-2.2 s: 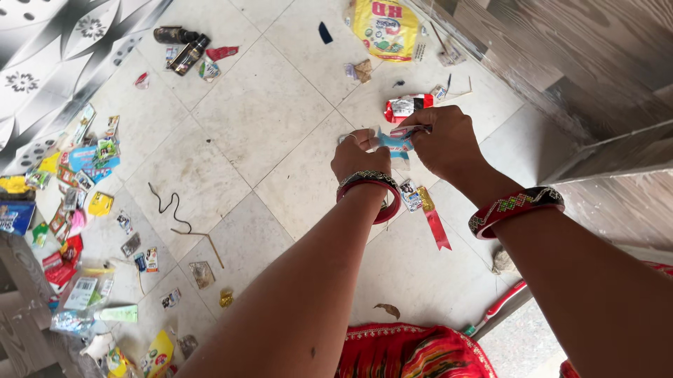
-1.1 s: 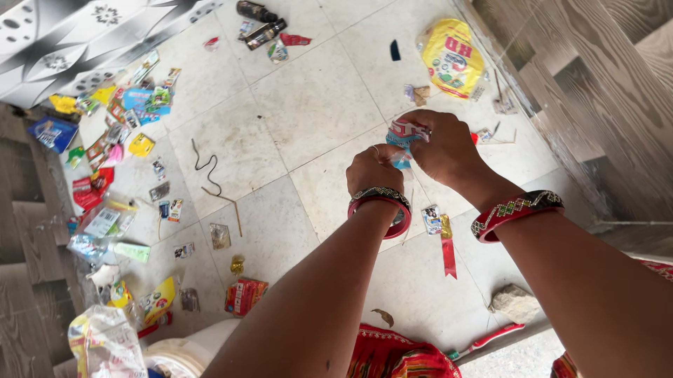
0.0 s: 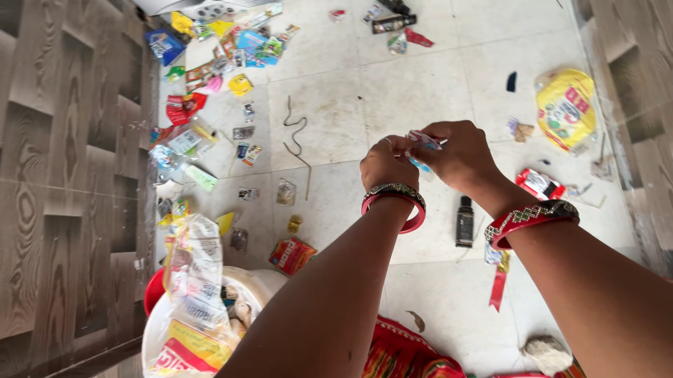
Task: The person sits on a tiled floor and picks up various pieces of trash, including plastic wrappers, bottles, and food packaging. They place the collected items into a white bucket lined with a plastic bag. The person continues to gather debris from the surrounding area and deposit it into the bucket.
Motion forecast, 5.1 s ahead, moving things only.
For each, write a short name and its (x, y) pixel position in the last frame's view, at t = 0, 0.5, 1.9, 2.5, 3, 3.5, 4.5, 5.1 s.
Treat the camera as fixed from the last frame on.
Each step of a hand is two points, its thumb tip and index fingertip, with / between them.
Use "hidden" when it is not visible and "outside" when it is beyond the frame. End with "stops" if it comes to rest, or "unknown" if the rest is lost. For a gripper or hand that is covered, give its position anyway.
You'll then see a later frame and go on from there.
small blue and pink wrappers: (422, 148) (333, 127) (89, 231) (105, 312) (140, 314) (153, 310) (139, 321) (132, 341)
clear plastic bag with yellow print: (195, 292) (195, 292) (195, 292) (195, 292) (195, 292) (195, 292) (195, 292) (123, 282)
left hand: (398, 159)/(410, 148) (337, 140)/(343, 132) (159, 229)/(153, 220) (168, 292)/(161, 294) (189, 297)/(181, 291) (212, 293)/(202, 294) (204, 299)/(200, 296) (210, 306)/(203, 302)
right hand: (411, 153)/(416, 140) (354, 134)/(359, 125) (153, 223)/(156, 217) (156, 296)/(159, 289) (179, 297)/(183, 289) (181, 301)/(177, 294) (179, 307)/(170, 302) (167, 287)/(142, 256)

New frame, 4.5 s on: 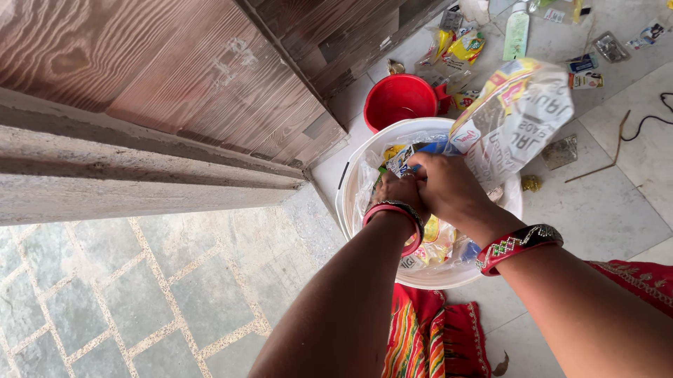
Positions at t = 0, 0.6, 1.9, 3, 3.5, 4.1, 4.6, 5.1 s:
small blue and pink wrappers: (412, 170) (395, 189) (395, 189) (395, 189) (395, 189) (395, 189) (395, 189) hidden
clear plastic bag with yellow print: (503, 131) (503, 129) (422, 232) (412, 221) (421, 243) (415, 240) (416, 237) (455, 259)
left hand: (425, 196)/(414, 182) (417, 206)/(406, 187) (411, 203)/(406, 160) (401, 226)/(394, 219) (398, 214)/(385, 202) (407, 219)/(397, 213) (401, 217)/(389, 207) (427, 194)/(415, 191)
right hand: (414, 183)/(407, 164) (445, 157)/(491, 99) (417, 191)/(414, 160) (410, 221)/(412, 201) (409, 205)/(416, 208) (423, 221)/(424, 218) (421, 221)/(409, 204) (458, 195)/(445, 184)

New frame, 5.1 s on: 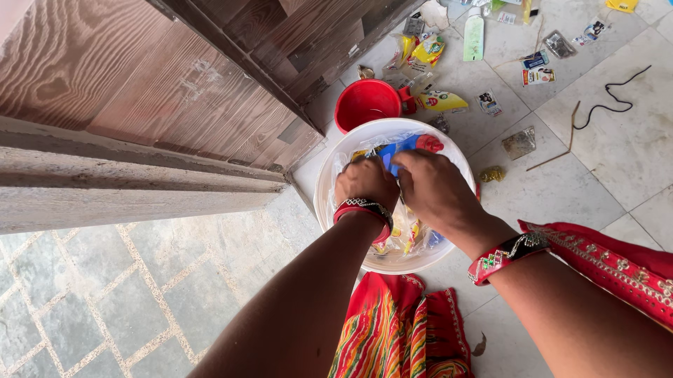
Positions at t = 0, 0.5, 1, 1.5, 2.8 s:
clear plastic bag with yellow print: (405, 226) (444, 224) (444, 224) (444, 224) hidden
left hand: (387, 173)/(379, 171) (452, 142)/(447, 135) (576, 168)/(570, 155) outside outside
right hand: (404, 169)/(394, 161) (494, 147)/(507, 119) (632, 181)/(653, 166) outside outside

